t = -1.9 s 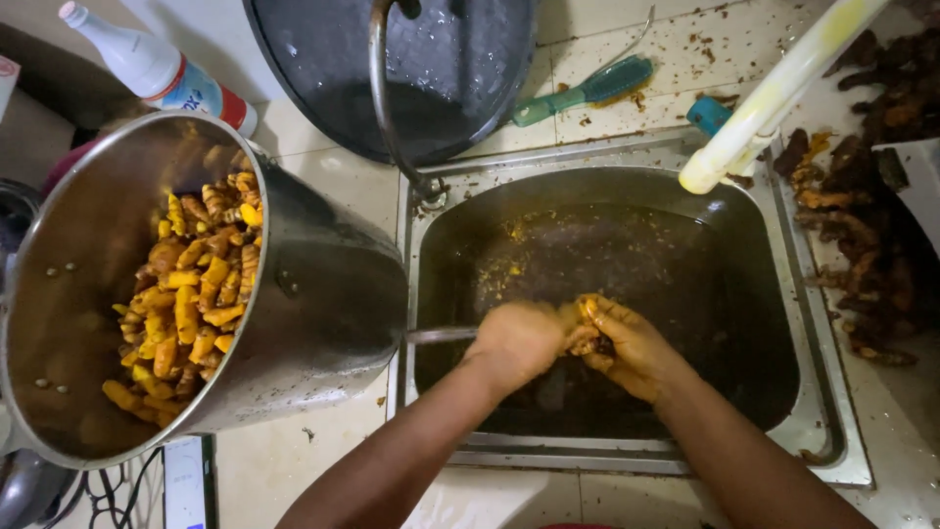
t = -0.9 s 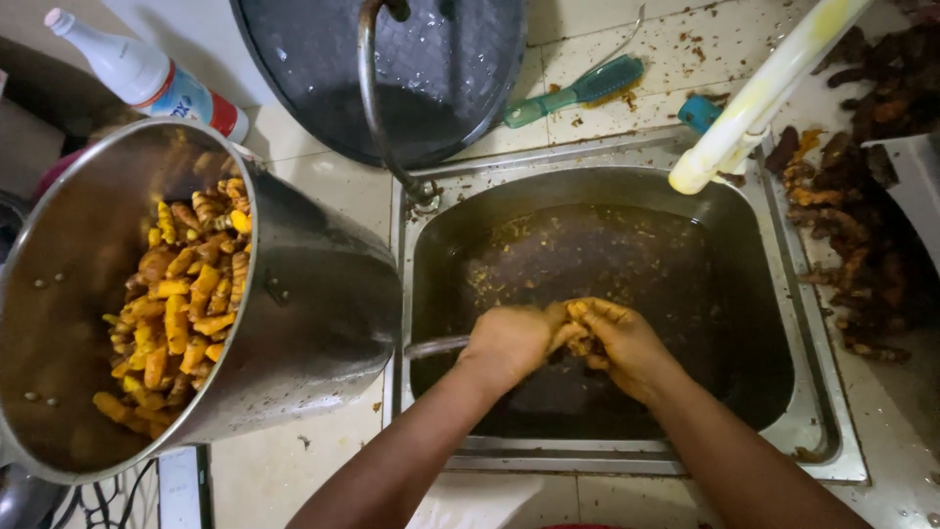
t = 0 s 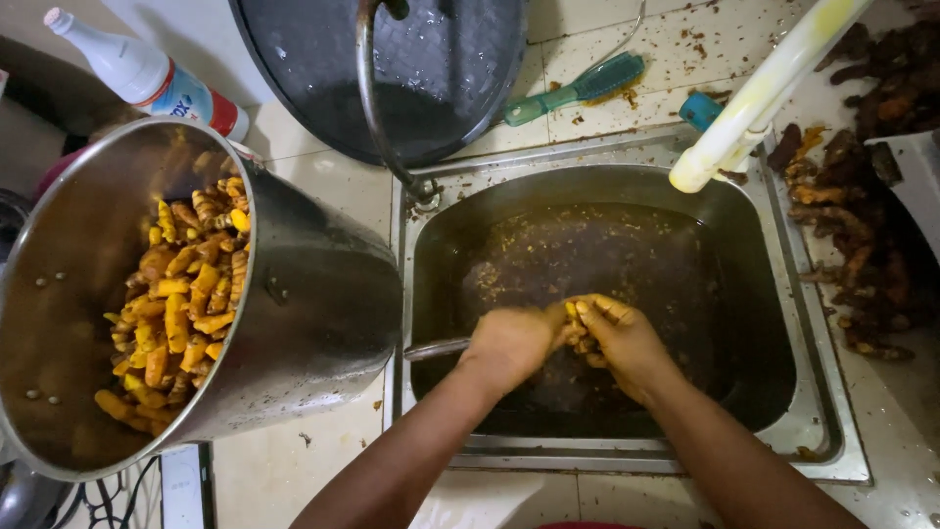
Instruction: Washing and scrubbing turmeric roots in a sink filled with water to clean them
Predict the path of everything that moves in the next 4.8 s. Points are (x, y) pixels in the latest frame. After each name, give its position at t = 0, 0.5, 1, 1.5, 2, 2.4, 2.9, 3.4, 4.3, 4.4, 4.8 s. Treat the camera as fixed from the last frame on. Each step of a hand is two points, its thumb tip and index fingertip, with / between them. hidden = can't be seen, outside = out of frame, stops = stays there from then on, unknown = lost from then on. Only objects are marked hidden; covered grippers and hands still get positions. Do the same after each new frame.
small knife: (455, 345) (451, 342) (456, 345) (495, 335) (446, 354) (448, 369) (463, 376) (483, 369) (464, 384) stops
right hand: (580, 308)/(566, 305) (577, 311)/(565, 308) (583, 306)/(571, 305) (573, 311)/(570, 293) (565, 322)/(559, 303) (565, 319)/(561, 302) (568, 319)/(564, 305) (566, 320)/(567, 303) (586, 314)/(576, 304) (583, 311)/(577, 305) (580, 306)/(575, 305)

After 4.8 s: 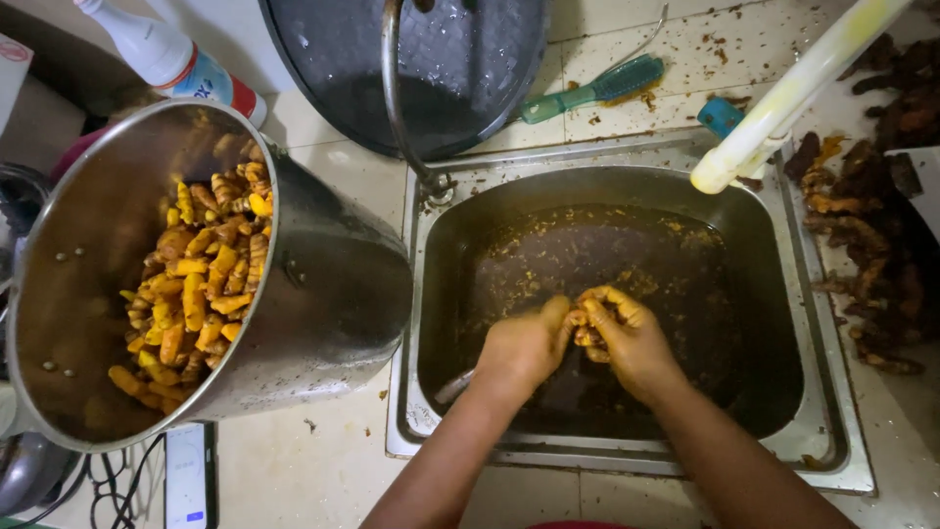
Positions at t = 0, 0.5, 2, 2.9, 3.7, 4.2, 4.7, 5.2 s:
small knife: (470, 378) (526, 332) (532, 330) (533, 328) (533, 323) (535, 327) stops
left hand: (576, 322)/(563, 310) (567, 329)/(565, 283) (572, 324)/(581, 291) (568, 327)/(575, 298) stops
right hand: (589, 304)/(584, 303) (586, 305)/(577, 291) (592, 308)/(586, 298) (587, 316)/(582, 302) (588, 317)/(585, 305) (582, 322)/(582, 305) stops

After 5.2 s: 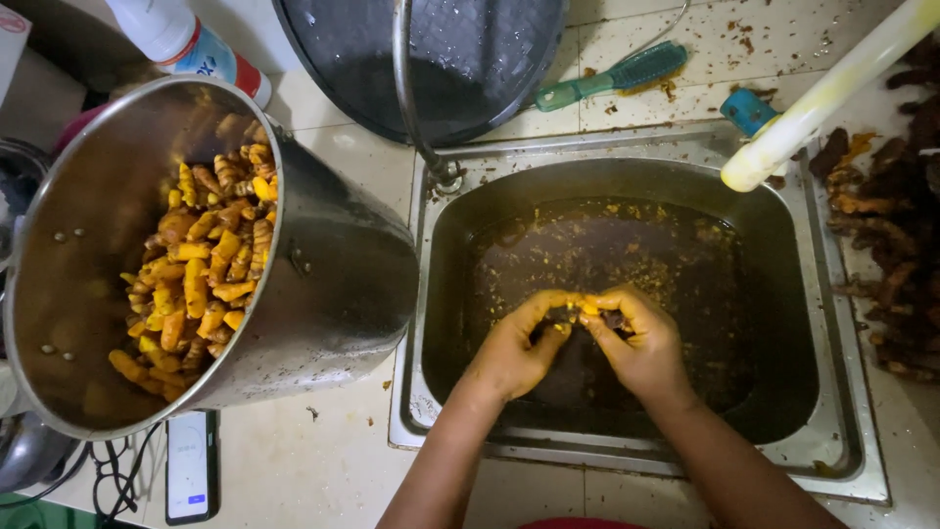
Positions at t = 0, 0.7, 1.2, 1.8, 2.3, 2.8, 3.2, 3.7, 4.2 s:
small knife: (540, 326) (529, 320) (452, 404) (227, 484) (570, 434) (502, 306) (541, 338) (561, 314) hidden
knobbly turmeric root cluster: (596, 313) (607, 316) (593, 319) (630, 316) (621, 323) (610, 366) (607, 358) (620, 342) (622, 332)
short peeled turmeric piece: hidden (553, 312) (528, 338) (231, 269) stops
left hand: (571, 323)/(582, 296) (558, 309)/(551, 288) (489, 391)/(507, 344) (233, 435)/(205, 429) (576, 398)/(595, 367) (521, 326)/(510, 291) (546, 361)/(551, 347) (555, 332)/(558, 310) (529, 330)/(533, 329)
right hand: (585, 318)/(593, 305) (582, 317)/(594, 310) (580, 322)/(580, 317) (629, 308)/(620, 292) (619, 303)/(615, 308) (591, 366)/(598, 370) (594, 331)/(578, 347) (597, 330)/(600, 323) (598, 350)/(601, 329)

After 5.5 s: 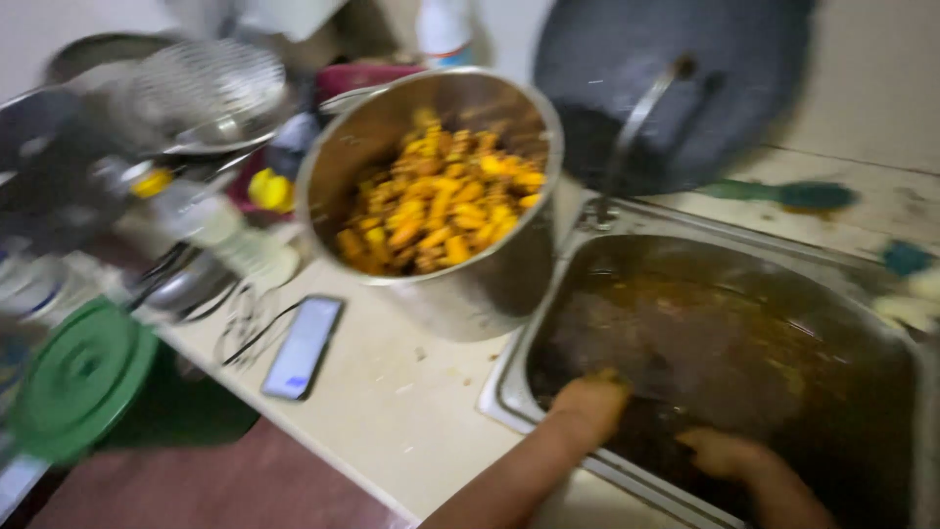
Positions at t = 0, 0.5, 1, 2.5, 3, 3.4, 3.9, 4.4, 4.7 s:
knobbly turmeric root cluster: hidden (694, 414) (699, 385) (701, 402) (705, 404) (693, 402) (695, 397) (696, 399) (692, 411)
left hand: (610, 410)/(626, 403) (651, 390)/(646, 387) (629, 374)/(635, 356) (666, 378)/(660, 357) (680, 392)/(683, 368) (682, 376)/(685, 360) (682, 384)/(688, 357) (682, 390)/(688, 360) (642, 367)/(646, 363)
right hand: (693, 461)/(666, 459) (680, 402)/(685, 391) (719, 363)/(704, 358) (703, 378)/(695, 378) (713, 375)/(703, 374) (699, 375)/(690, 387) (700, 379)/(696, 380) (701, 382)/(691, 374) (685, 396)/(681, 404)

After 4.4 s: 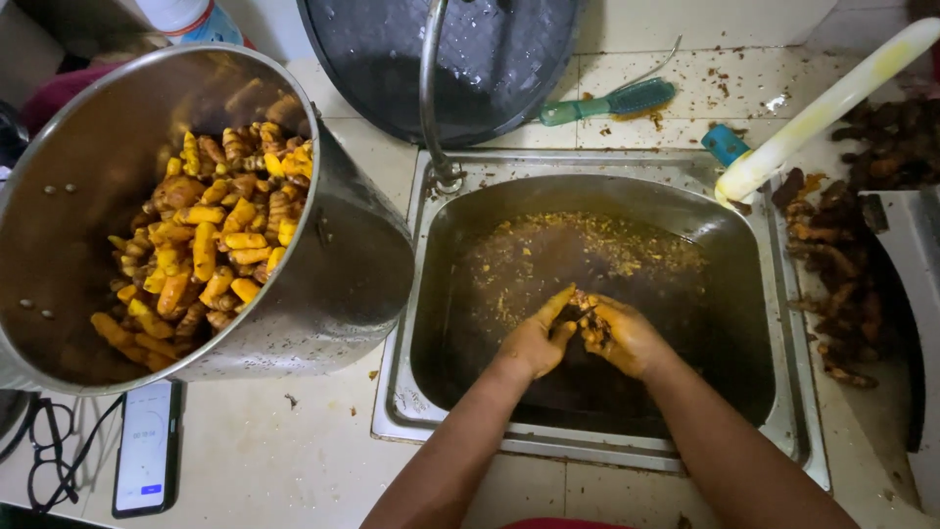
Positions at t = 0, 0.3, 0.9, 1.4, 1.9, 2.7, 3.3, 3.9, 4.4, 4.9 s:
small knife: (560, 319) (541, 310) (549, 325) (494, 360) (541, 331) (548, 320) (494, 358) (496, 361) (529, 329) (550, 333)
left hand: (572, 326)/(572, 292) (538, 309)/(542, 302) (587, 331)/(550, 313) (586, 331)/(568, 325) (598, 324)/(562, 312) (590, 315)/(558, 306) (589, 323)/(571, 308) (589, 325)/(570, 309) (551, 325)/(538, 320) (576, 316)/(559, 297)
right hand: (591, 306)/(582, 301) (584, 321)/(583, 329) (588, 308)/(579, 314) (588, 308)/(578, 307) (591, 305)/(586, 301) (593, 298)/(583, 297) (589, 301)/(584, 303) (588, 297)/(589, 303) (598, 334)/(606, 335) (587, 307)/(576, 302)

